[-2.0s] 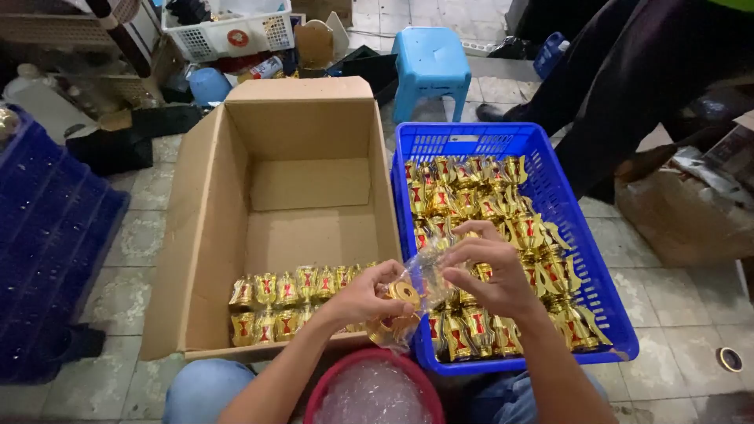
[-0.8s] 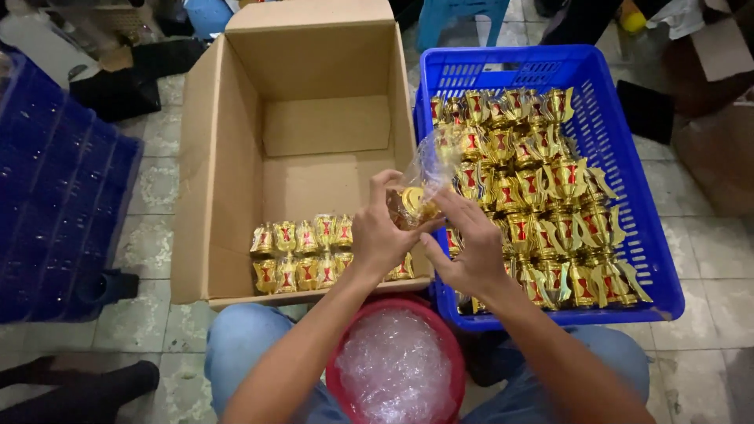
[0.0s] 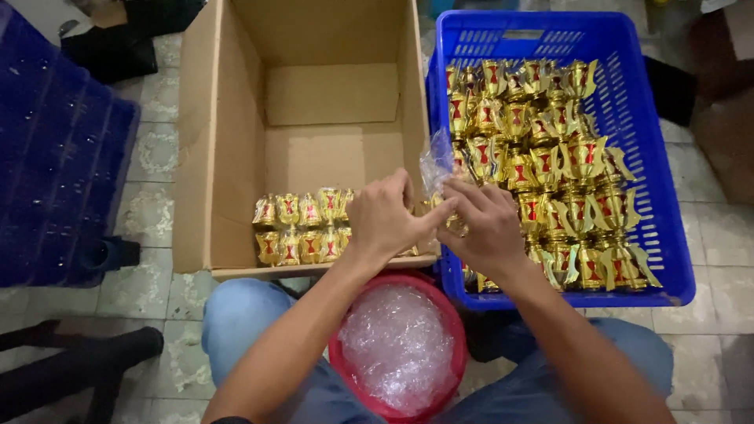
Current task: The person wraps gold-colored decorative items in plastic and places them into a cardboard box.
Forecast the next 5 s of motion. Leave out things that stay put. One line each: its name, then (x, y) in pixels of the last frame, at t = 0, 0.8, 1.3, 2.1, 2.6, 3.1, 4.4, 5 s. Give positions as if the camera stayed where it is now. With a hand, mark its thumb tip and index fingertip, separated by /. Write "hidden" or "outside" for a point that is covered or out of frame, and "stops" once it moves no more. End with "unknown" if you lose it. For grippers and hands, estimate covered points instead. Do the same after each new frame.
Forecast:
gold trophy cup with red emblem: (443, 210) (470, 183) (473, 171) (456, 188) (420, 218) (409, 225) (421, 218) (442, 193)
clear plastic bag: (439, 177) (460, 165) (456, 146) (437, 163) (410, 208) (409, 196) (429, 199) (457, 181)
left hand: (455, 209)/(406, 202) (400, 283)/(444, 318) unknown
right hand: (438, 214)/(439, 194) (456, 205)/(465, 172) (453, 187)/(456, 149) (446, 208)/(442, 171) (424, 242)/(411, 212) (413, 250)/(410, 208) (407, 232)/(424, 217) (436, 216)/(431, 189)

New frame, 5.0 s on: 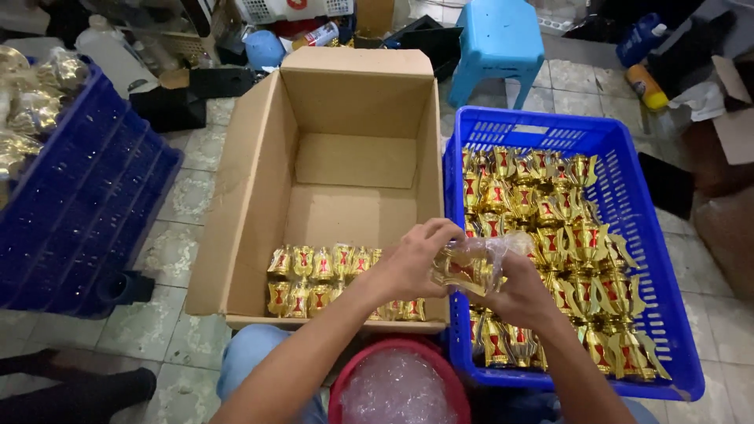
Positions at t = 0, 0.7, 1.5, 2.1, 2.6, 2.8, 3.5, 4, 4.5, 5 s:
gold trophy cup with red emblem: (468, 267) (473, 271) (476, 267) (452, 272) (451, 265) (448, 263) (459, 278) (453, 273) (446, 275) (446, 275)
clear plastic bag: (483, 258) (489, 259) (497, 257) (466, 267) (467, 261) (465, 257) (463, 271) (460, 269) (455, 274) (455, 274)
left hand: (449, 291)/(462, 239) (455, 290)/(464, 252) (456, 282)/(461, 237) (468, 291)/(432, 228) (480, 278)/(432, 233) (473, 274)/(432, 232) (476, 284)/(444, 249) (467, 285)/(437, 247) (471, 295)/(442, 243) (475, 297)/(442, 242)
right hand: (461, 289)/(457, 262) (471, 297)/(463, 263) (486, 290)/(507, 271) (453, 290)/(453, 267) (461, 286)/(467, 272) (455, 293)/(459, 257) (485, 265)/(493, 265) (486, 272)/(475, 273) (488, 281)/(478, 267) (483, 279)/(478, 262)

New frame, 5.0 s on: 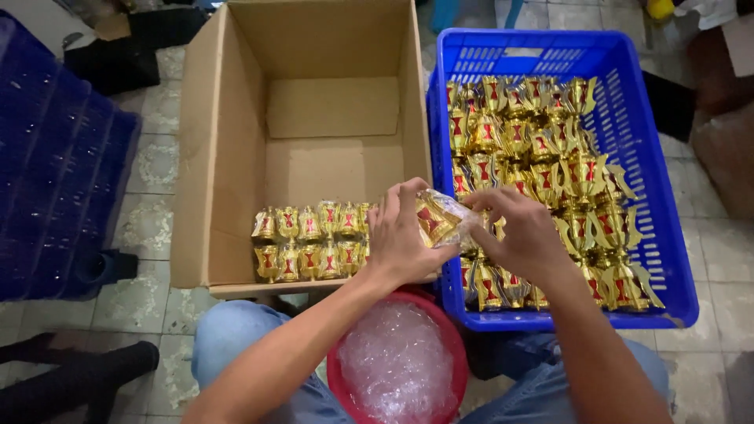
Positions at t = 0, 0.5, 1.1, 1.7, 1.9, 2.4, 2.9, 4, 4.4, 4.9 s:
gold trophy cup with red emblem: (434, 220) (439, 226) (440, 223) (440, 223) (437, 228) (434, 223) (436, 227) (441, 220) (436, 201) (464, 204)
clear plastic bag: (443, 218) (447, 221) (447, 219) (446, 218) (440, 226) (440, 217) (441, 223) (447, 218) (438, 200) (464, 200)
left hand: (465, 241)/(427, 185) (460, 249)/(433, 190) (467, 246)/(433, 191) (467, 244)/(432, 191) (455, 250)/(423, 198) (458, 250)/(424, 193) (458, 252)/(428, 197) (461, 245)/(431, 183) (459, 230)/(412, 169) (424, 239)/(407, 217)
right hand: (472, 221)/(468, 203) (471, 215)/(475, 217) (479, 212)/(476, 215) (475, 205)/(481, 215) (467, 219)/(455, 198) (461, 215)/(462, 206) (471, 212)/(462, 214) (477, 215)/(470, 206) (458, 256)/(454, 213) (460, 222)/(470, 167)

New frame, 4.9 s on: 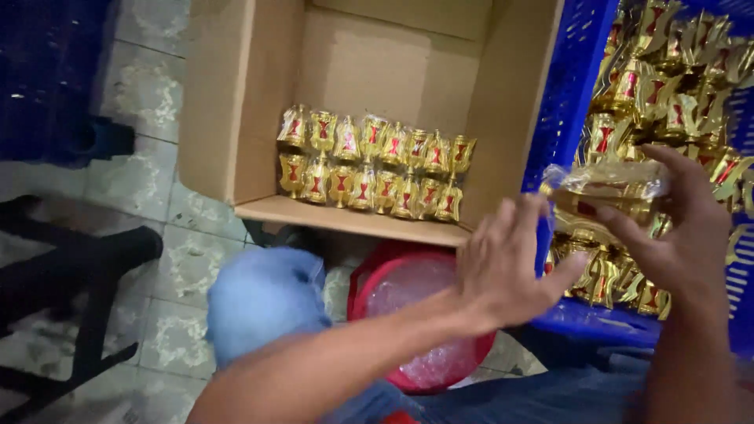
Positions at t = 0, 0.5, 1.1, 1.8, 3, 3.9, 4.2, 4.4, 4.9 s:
gold trophy cup with red emblem: (609, 194) (455, 72) (462, 107) (485, 113) stops
clear plastic bag: (609, 188) (453, 69) (461, 106) (484, 113) stops
clear plastic bag: hidden hidden hidden hidden hidden (496, 280) (538, 262) (564, 225) (597, 195)
left hand: (578, 255)/(547, 209) (507, 273)/(497, 251) (495, 275)/(485, 246) (488, 270)/(486, 256) (406, 256)/(407, 243) (466, 258)/(461, 252) (531, 207)/(537, 197) (553, 145)/(542, 132) (538, 105)/(520, 130)
right hand: (595, 218)/(649, 150) (452, 94)/(476, 91) (461, 108)/(462, 89) (487, 117)/(489, 98) (673, 224)/(689, 220) (627, 243)/(636, 211) (602, 264)/(597, 227) (642, 238)/(623, 221) (666, 238)/(640, 267)

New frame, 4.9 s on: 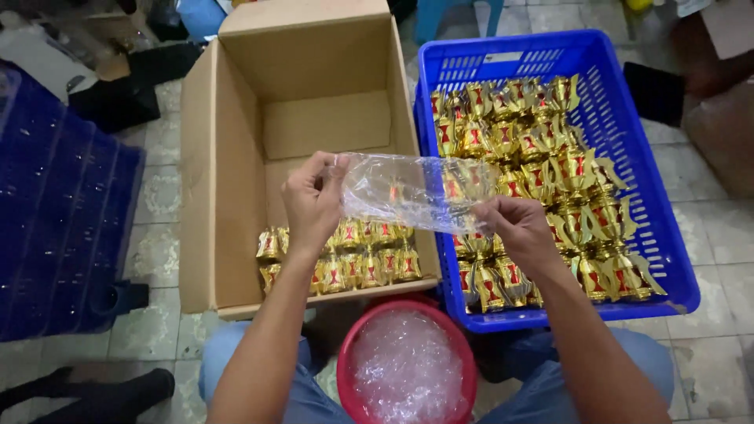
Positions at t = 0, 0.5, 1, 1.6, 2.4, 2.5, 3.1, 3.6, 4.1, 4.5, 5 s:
clear plastic bag: (415, 192) (416, 188) (425, 218) (420, 208) (445, 223) (447, 227) (436, 204) (436, 202) (442, 218) (457, 206) (470, 205)
left hand: (345, 156)/(350, 172) (344, 155)/(325, 150) (460, 258)/(444, 247) (425, 235)/(401, 230) (421, 223)/(422, 222) (421, 225)/(422, 221) (394, 193)/(393, 197) (396, 194)/(398, 199) (399, 207)/(405, 202) (418, 229)/(406, 221) (392, 207)/(398, 205)
right hand: (479, 205)/(481, 230) (477, 205)/(486, 237) (439, 220)/(454, 258) (441, 226)/(462, 250) (522, 187)/(495, 178) (518, 190)/(487, 192) (518, 183)/(500, 182) (517, 184)/(507, 209) (520, 189)/(508, 200) (547, 179)/(533, 182) (560, 177)/(551, 183)

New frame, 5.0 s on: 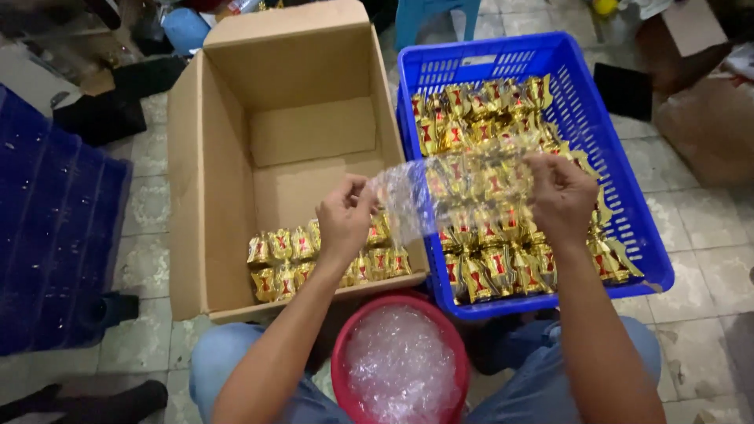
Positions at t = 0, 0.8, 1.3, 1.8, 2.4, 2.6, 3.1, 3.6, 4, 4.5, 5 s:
clear plastic bag: (450, 188) (463, 205) (374, 180) (409, 231) (430, 260) (422, 245) (433, 294) (455, 311) (443, 284) (430, 263) (420, 261)
gold trophy cup with red emblem: (485, 225) (485, 225) (485, 225) (485, 225) (485, 225) (485, 225) (485, 225) (506, 210) (520, 210) (473, 239) (460, 246)
left hand: (375, 196)/(381, 194) (415, 217)/(402, 181) (375, 214)/(389, 176) (416, 247)/(403, 189) (446, 297)/(424, 213) (442, 284)/(408, 202) (425, 305)/(438, 274) (441, 337)/(473, 289) (433, 314)/(444, 250) (427, 292)/(425, 229) (426, 288)/(421, 233)
right hand: (532, 155)/(525, 162) (527, 167)/(525, 164) (477, 190)/(483, 179) (429, 225)/(420, 220) (443, 234)/(428, 227) (470, 194)/(462, 189) (475, 237)/(506, 215) (509, 209)/(526, 202) (556, 213)/(539, 172) (492, 236)/(481, 201) (477, 246)/(464, 207)

